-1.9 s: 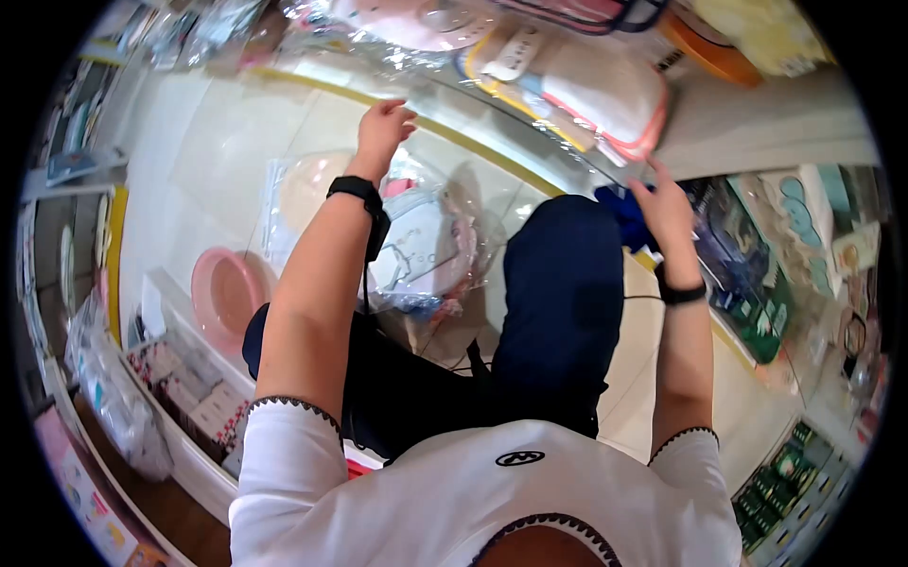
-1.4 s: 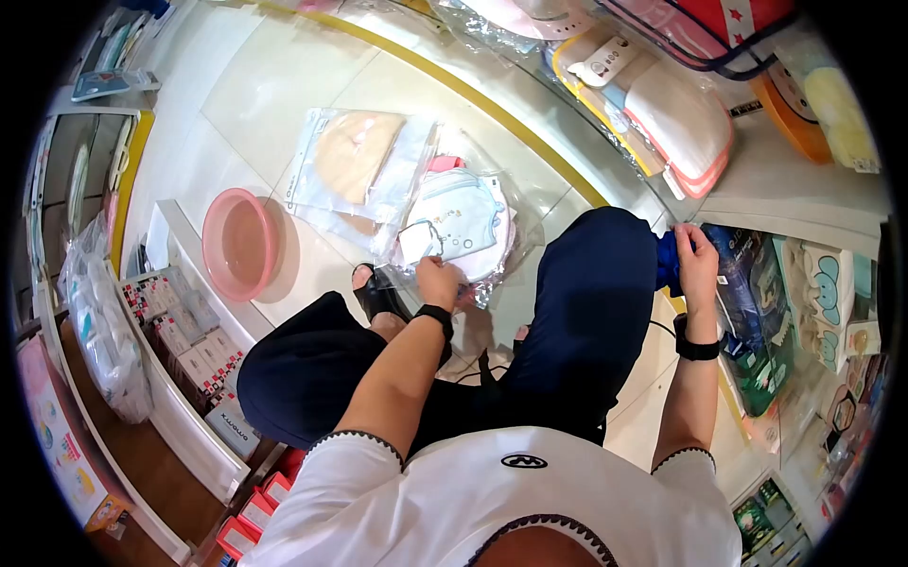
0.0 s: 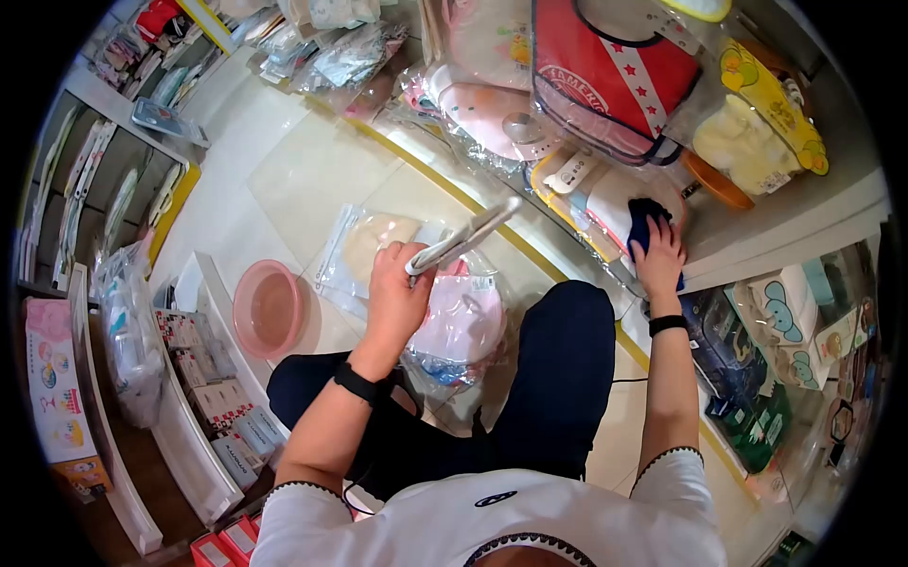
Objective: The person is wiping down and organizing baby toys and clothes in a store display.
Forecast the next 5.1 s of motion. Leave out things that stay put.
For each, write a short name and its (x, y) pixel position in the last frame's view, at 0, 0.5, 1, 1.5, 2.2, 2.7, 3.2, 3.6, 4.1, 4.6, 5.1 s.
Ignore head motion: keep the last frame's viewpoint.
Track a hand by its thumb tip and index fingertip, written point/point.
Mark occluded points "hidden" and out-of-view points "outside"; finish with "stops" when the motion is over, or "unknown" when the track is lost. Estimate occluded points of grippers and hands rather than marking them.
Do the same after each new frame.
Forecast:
white blue-trimmed bib on card: (461, 238) (500, 277) (464, 295) (473, 171) (464, 216) (456, 226) (487, 223) (409, 241) (289, 217) (290, 231) (307, 222)
pale pink bib in clear bag: (460, 315) (460, 315) (460, 315) (460, 315) (460, 315) (460, 315) (460, 315) (460, 315) (452, 320) (445, 313) (446, 293)
left hand: (430, 270)/(428, 255) (460, 284)/(479, 276) (456, 272)/(459, 249) (368, 194)/(351, 178) (469, 268)/(458, 246) (492, 289)/(491, 272) (502, 293)/(497, 253) (419, 231)/(431, 232) (283, 226)/(291, 214) (283, 235)/(292, 220) (295, 224)/(310, 211)
right hand: (643, 238)/(655, 220) (581, 314)/(560, 261) (500, 282)/(488, 263) (517, 195)/(517, 185) (515, 249)/(517, 231) (511, 252)/(504, 240) (512, 249)/(513, 235) (471, 261)/(435, 249) (474, 321)/(487, 318) (468, 303)/(472, 303) (476, 275)/(467, 264)

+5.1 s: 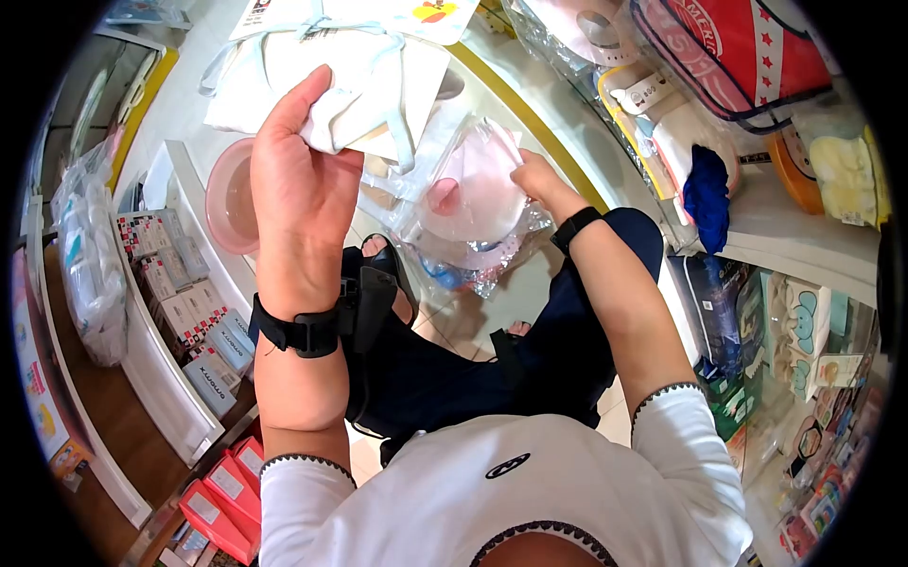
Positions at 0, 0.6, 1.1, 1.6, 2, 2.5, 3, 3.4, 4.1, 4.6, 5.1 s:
white blue-trimmed bib on card: (338, 68) (279, 43) (265, 44) (279, 32) (250, 50) (235, 91) (243, 87) (303, 38) (289, 83) (319, 61) (306, 78)
pale pink bib in clear bag: (471, 189) (523, 166) (515, 190) (552, 146) (515, 173) (475, 217) (510, 179) (745, 197) (574, 10) (583, 23) (581, 15)
pink silicone bib: (489, 126) (521, 79) (509, 132) (589, 82) (568, 84) (450, 174) (489, 200) stops
left hand: (311, 75)/(334, 60) (263, 61)/(277, 42) (248, 69)/(270, 52) (261, 58)/(278, 41) (236, 80)/(253, 61) (206, 117)/(229, 92) (225, 96)/(236, 78) (288, 49)/(299, 36) (262, 111)/(280, 87) (290, 88)/(308, 68) (272, 112)/(296, 90)
right hand: (514, 175)/(502, 160) (617, 186)/(581, 154) (622, 186)/(594, 153) (634, 169)/(626, 152) (588, 167)/(576, 156) (521, 199)/(514, 189) (564, 157)/(553, 138) (808, 233)/(813, 196) (601, 10)/(619, 4) (603, 83)/(614, 45) (605, 60)/(604, 47)

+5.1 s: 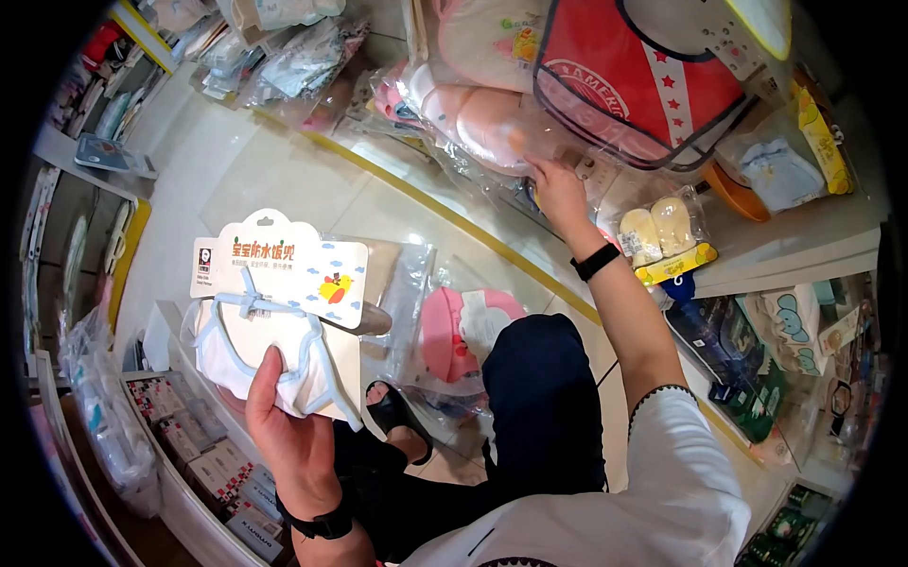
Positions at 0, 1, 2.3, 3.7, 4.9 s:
dark blue cloth: (680, 285) (679, 282) (669, 248) stops
white blue-trimmed bib on card: (277, 312) (394, 225) (430, 221) (258, 344) (269, 307)
pink silicone bib: (465, 330) (465, 330) (465, 330) (468, 331) (424, 140)
yellow baby booties pack: (663, 237) (663, 237) (831, 212) (794, 176) (794, 176)
left hand: (261, 353)/(272, 321) (386, 253)/(395, 228) (410, 237)/(429, 232) (247, 373)/(252, 350) (261, 332)/(259, 303)
right hand: (532, 172)/(528, 156) (683, 281)/(681, 284) unknown

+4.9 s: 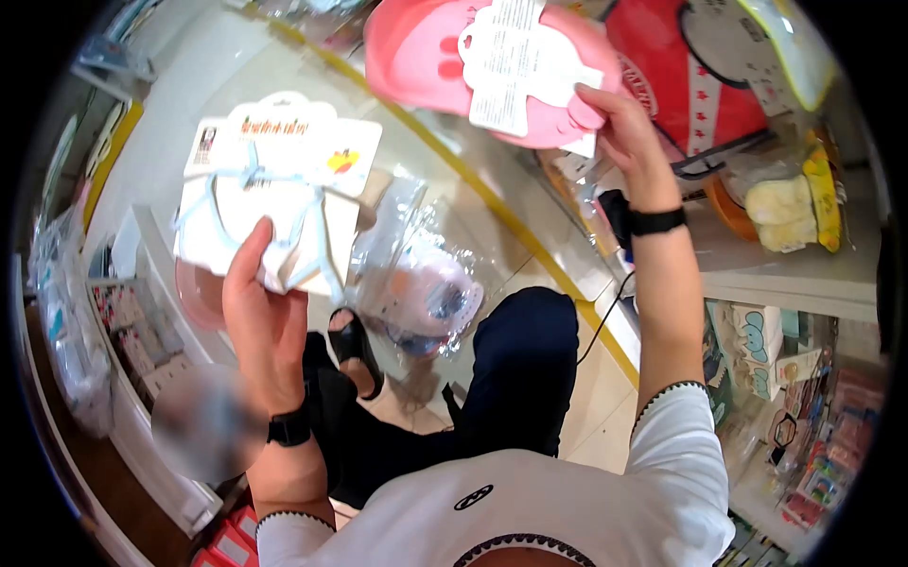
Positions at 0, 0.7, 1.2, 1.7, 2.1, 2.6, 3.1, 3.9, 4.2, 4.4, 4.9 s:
white blue-trimmed bib on card: (274, 196) (276, 201) (245, 214) (250, 261) (264, 246) (280, 242) (284, 242) (291, 243) (288, 246) (291, 248) (282, 252)
pink silicone bib: (490, 64) (566, 113) (534, 148) stops
dotted pale bib in clear bag: (430, 291) (430, 291) (430, 291) (430, 291) (421, 270) (429, 270) (424, 257) (433, 284) (417, 302) (419, 302) (422, 308)
left hand: (261, 219)/(262, 192) (268, 227)/(272, 199) (223, 241)/(232, 213) (217, 295)/(230, 266) (232, 277)/(248, 254) (246, 275)/(259, 251) unknown
right hand: (583, 85)/(567, 70) (612, 140)/(614, 138) (606, 170)/(622, 165) (474, 307)/(480, 318) (476, 291)/(478, 291) (474, 278)/(475, 265) (453, 239)/(447, 242) (471, 298)/(465, 295) (466, 325)/(458, 325) (463, 325)/(453, 323) (499, 318)/(497, 318)

